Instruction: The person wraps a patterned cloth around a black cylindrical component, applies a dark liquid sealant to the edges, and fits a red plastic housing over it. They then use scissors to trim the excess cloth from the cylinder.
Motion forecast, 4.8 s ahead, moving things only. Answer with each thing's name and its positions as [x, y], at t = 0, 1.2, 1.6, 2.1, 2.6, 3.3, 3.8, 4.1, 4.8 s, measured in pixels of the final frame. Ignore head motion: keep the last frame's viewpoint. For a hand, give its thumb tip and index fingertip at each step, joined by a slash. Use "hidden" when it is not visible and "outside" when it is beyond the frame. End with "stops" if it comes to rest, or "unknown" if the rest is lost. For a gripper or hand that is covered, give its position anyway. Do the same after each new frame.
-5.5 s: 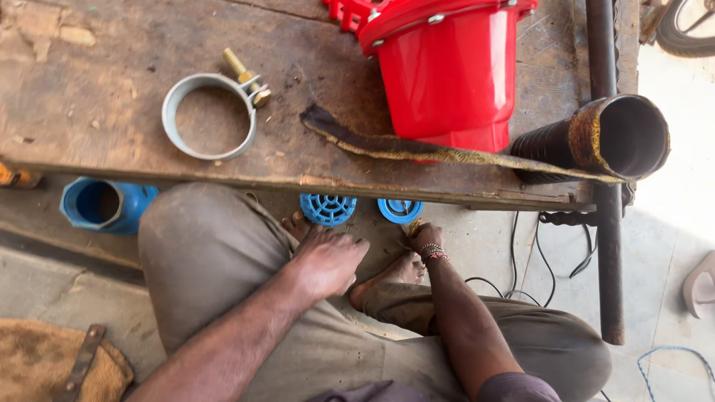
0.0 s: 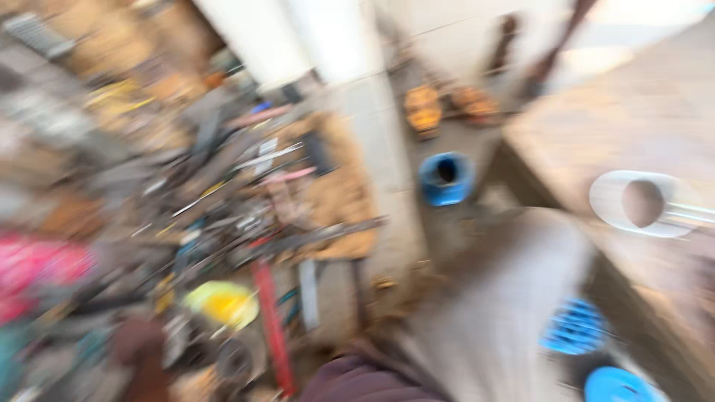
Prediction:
left hand: [173, 310]/[167, 312] outside outside outside outside outside outside outside outside
right hand: [557, 382]/[576, 370] outside outside outside outside outside outside outside outside

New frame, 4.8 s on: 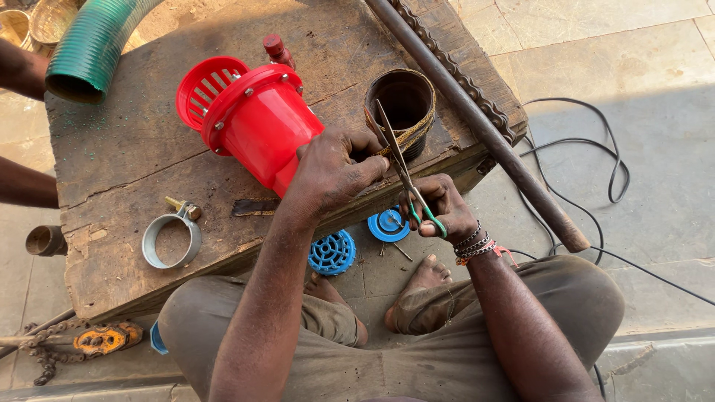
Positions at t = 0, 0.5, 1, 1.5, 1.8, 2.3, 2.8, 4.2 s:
green-handled scissors: [407, 180] [445, 202] [451, 197] [433, 189] [431, 196] [326, 263] [197, 214] [194, 209]
black ribbed cylindrical pipe fitting: [400, 112] [400, 112] [400, 112] [400, 112] [400, 112] [400, 112] [400, 112] [378, 231]
long yellow-and-black patterned cloth strip: [377, 154] [315, 217] [359, 255] [374, 239] [372, 240] [327, 248] stops
left hand: [380, 166]/[380, 160] [403, 251]/[405, 239] [411, 278]/[415, 271] [378, 245]/[377, 215] [373, 257]/[378, 230] [365, 264]/[353, 228] [246, 200]/[185, 184] [391, 261]/[396, 196]
right hand: [425, 232]/[416, 214] [453, 273]/[427, 235] [446, 256]/[432, 217] [434, 242]/[426, 209] [430, 243]/[424, 213] [378, 293]/[352, 253] [425, 168]/[437, 152] [412, 297]/[403, 185]

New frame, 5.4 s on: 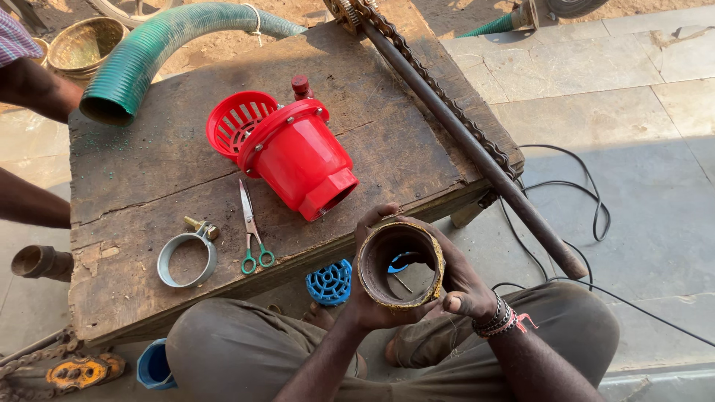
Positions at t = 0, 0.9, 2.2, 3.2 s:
black ribbed cylindrical pipe fitting: [400, 266] [425, 262] [449, 247] [419, 241]
red plastic valve housing: [299, 159] [299, 159] [334, 190] [344, 210]
left hand: [439, 298]/[412, 227] [436, 295]/[336, 205] [276, 151]/[297, 174] [319, 175]/[305, 172]
right hand: [451, 307]/[409, 226] [468, 248]/[420, 234] [460, 256]/[445, 211] [395, 271]/[429, 219]

